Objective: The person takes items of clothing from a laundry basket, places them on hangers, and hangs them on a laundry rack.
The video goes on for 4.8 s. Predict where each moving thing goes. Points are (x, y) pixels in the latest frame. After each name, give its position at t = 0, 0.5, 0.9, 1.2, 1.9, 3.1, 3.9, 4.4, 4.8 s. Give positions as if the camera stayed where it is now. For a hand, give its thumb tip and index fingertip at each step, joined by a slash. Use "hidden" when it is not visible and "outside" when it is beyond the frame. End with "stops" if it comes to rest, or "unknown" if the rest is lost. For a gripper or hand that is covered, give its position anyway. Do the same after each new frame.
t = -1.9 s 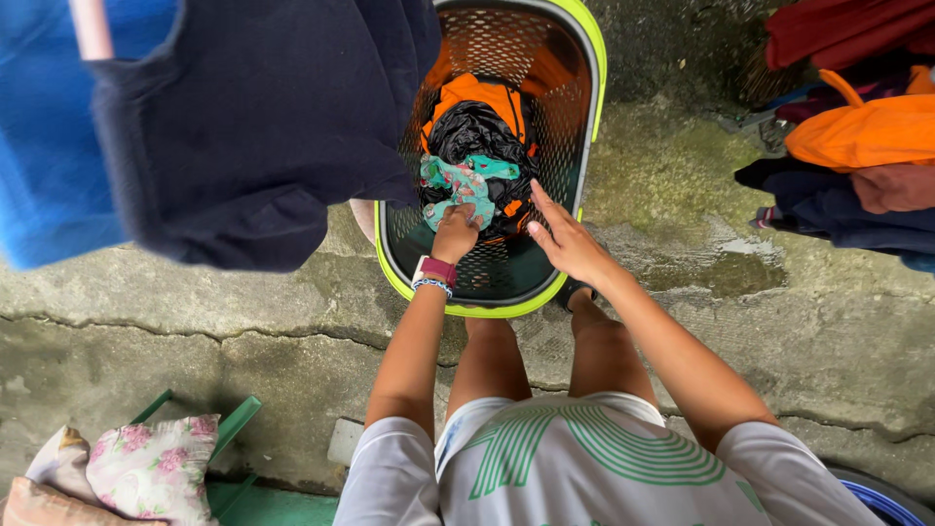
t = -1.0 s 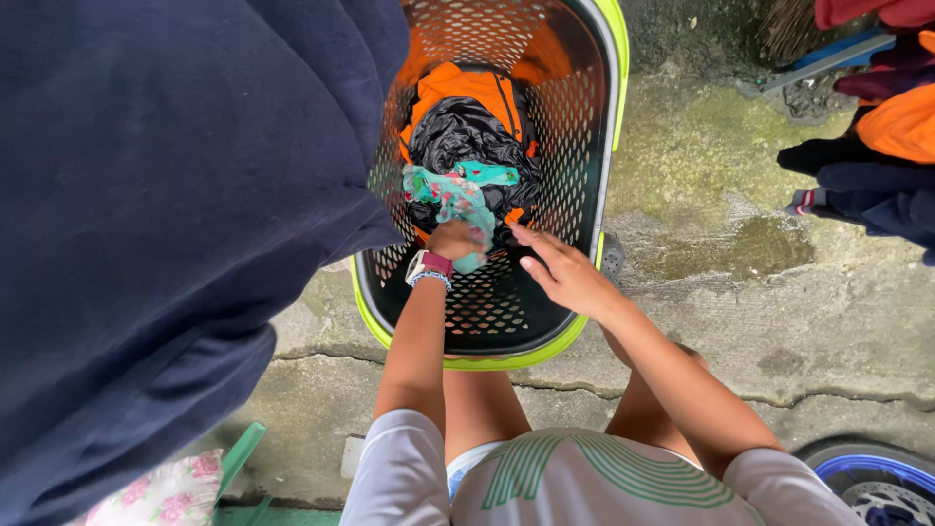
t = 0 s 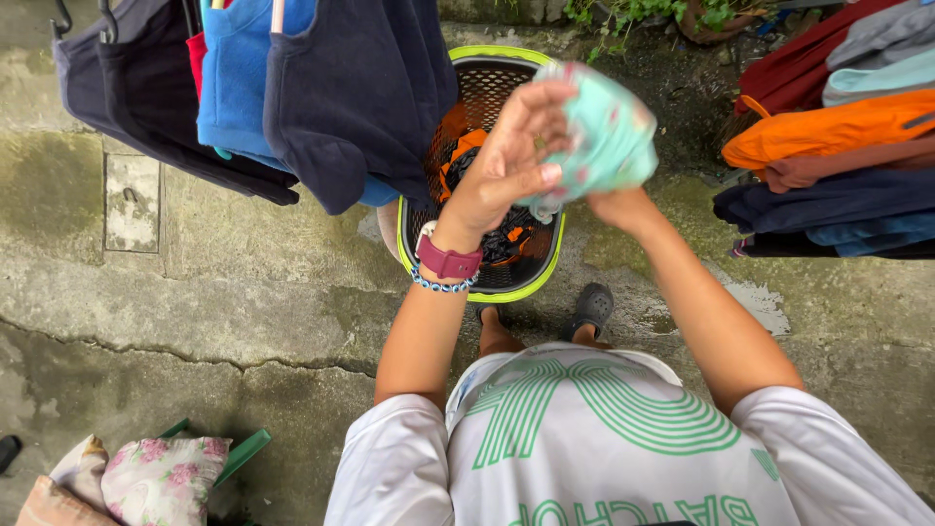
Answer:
teal patterned child's pants: (596, 136) (663, 156) (698, 166) (731, 194) (734, 173) (702, 207) (723, 164) (712, 216) (650, 177)
left hand: (559, 176)/(561, 104) (633, 160)/(619, 101) (636, 132)/(623, 69) (672, 211)/(719, 156) (643, 161)/(639, 135) (788, 209)/(780, 27) (731, 191)/(728, 176) (693, 211)/(712, 175) (573, 119)/(601, 123)
right hand: (559, 181)/(563, 142) (755, 112)/(700, 85) (827, 84)/(740, 88) (825, 89)/(750, 93) (845, 100)/(785, 96) (666, 179)/(659, 152) (695, 118)/(670, 114) (715, 129)/(671, 137) (778, 176)/(757, 131)

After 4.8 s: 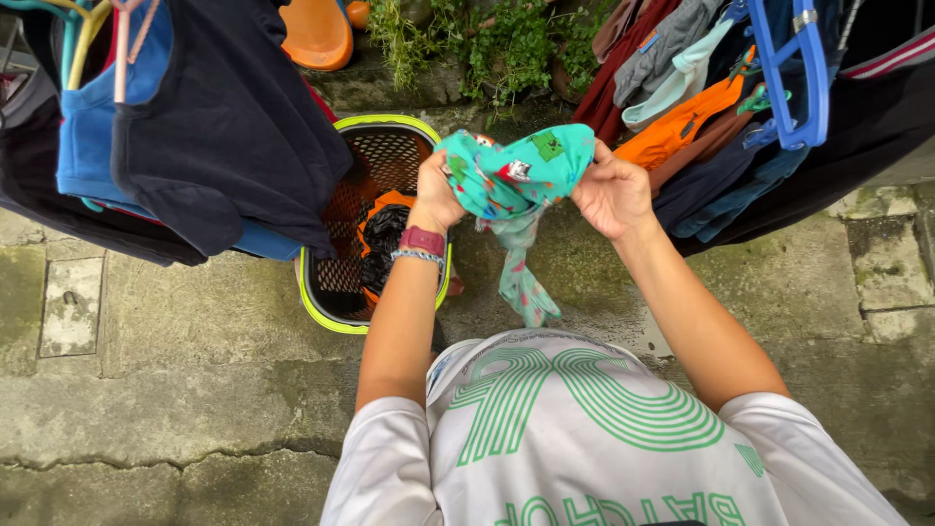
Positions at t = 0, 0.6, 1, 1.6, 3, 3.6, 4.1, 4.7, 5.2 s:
teal patterned child's pants: (517, 183) (528, 181) (538, 200) (517, 195) (580, 189) (568, 211) (513, 155) (534, 219) (569, 196)
left hand: (456, 145)/(478, 147) (504, 158)/(502, 161) (541, 185)/(532, 173) (501, 170)/(527, 160) (575, 236)/(573, 208) (563, 218)/(566, 221) (415, 131)/(421, 120) (528, 213)/(517, 171) (537, 208)/(507, 192)
right hand: (597, 165)/(579, 134) (580, 152)/(585, 157) (581, 155)/(563, 158) (548, 192)/(558, 147) (562, 170)/(546, 160) (540, 164)/(514, 162) (766, 176)/(780, 173) (544, 199)/(540, 191) (615, 122)/(571, 122)

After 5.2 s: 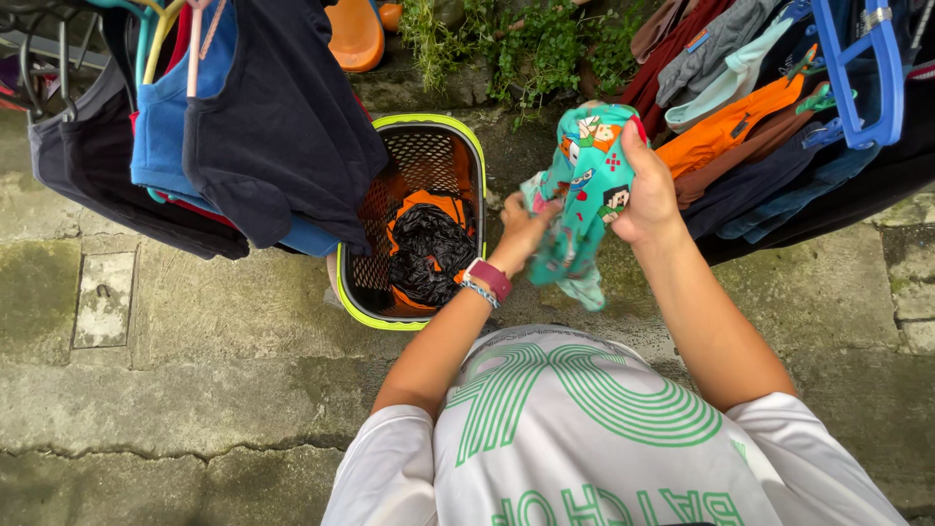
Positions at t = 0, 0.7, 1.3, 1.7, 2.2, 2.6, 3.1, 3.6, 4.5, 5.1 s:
teal patterned child's pants: (584, 197) (537, 199) (586, 206) (594, 185) (600, 231) (546, 203) (553, 193) (538, 192) (608, 151) (615, 218)
left hand: (552, 210)/(522, 194) (449, 146)/(485, 135) (631, 248)/(643, 202) (589, 241)/(637, 193) (638, 255)/(656, 238) (517, 133)/(536, 142) (511, 182)/(525, 176) (540, 158)/(566, 162) (599, 215)/(632, 190) (632, 282)/(653, 249)
right hand: (631, 123)/(587, 124) (660, 198)/(668, 188) (574, 192)/(563, 184) (587, 172)/(576, 164) (601, 208)/(608, 201) (573, 178)/(554, 165) (641, 123)/(635, 142) (583, 205)/(569, 192) (588, 149)/(584, 123) (589, 170)/(577, 146)

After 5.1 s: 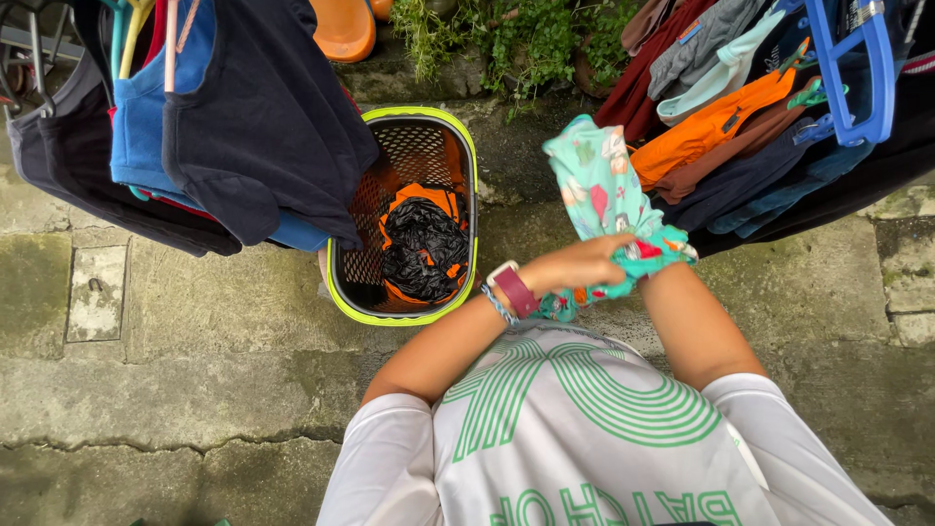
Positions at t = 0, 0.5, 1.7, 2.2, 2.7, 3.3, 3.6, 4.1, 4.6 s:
teal patterned child's pants: (611, 212) (547, 200) (582, 169) (626, 170) (602, 159) (610, 148) (618, 152) (600, 126) (585, 53)
left hand: (627, 277)/(649, 243) (491, 109)/(494, 119) (600, 167)/(602, 164) (590, 208)/(598, 185) (549, 99)/(549, 91) (545, 102)/(532, 92) (563, 89)/(550, 102) (552, 59)/(534, 58) (527, 13)/(510, 6)
right hand: (585, 164)/(573, 139) (564, 222)/(544, 195) (570, 174)/(623, 95) (702, 78)/(688, 51) (732, 125)/(685, 120) (731, 97)/(724, 105) (696, 116)/(703, 103) (702, 65)/(716, 51) (677, 3)/outside

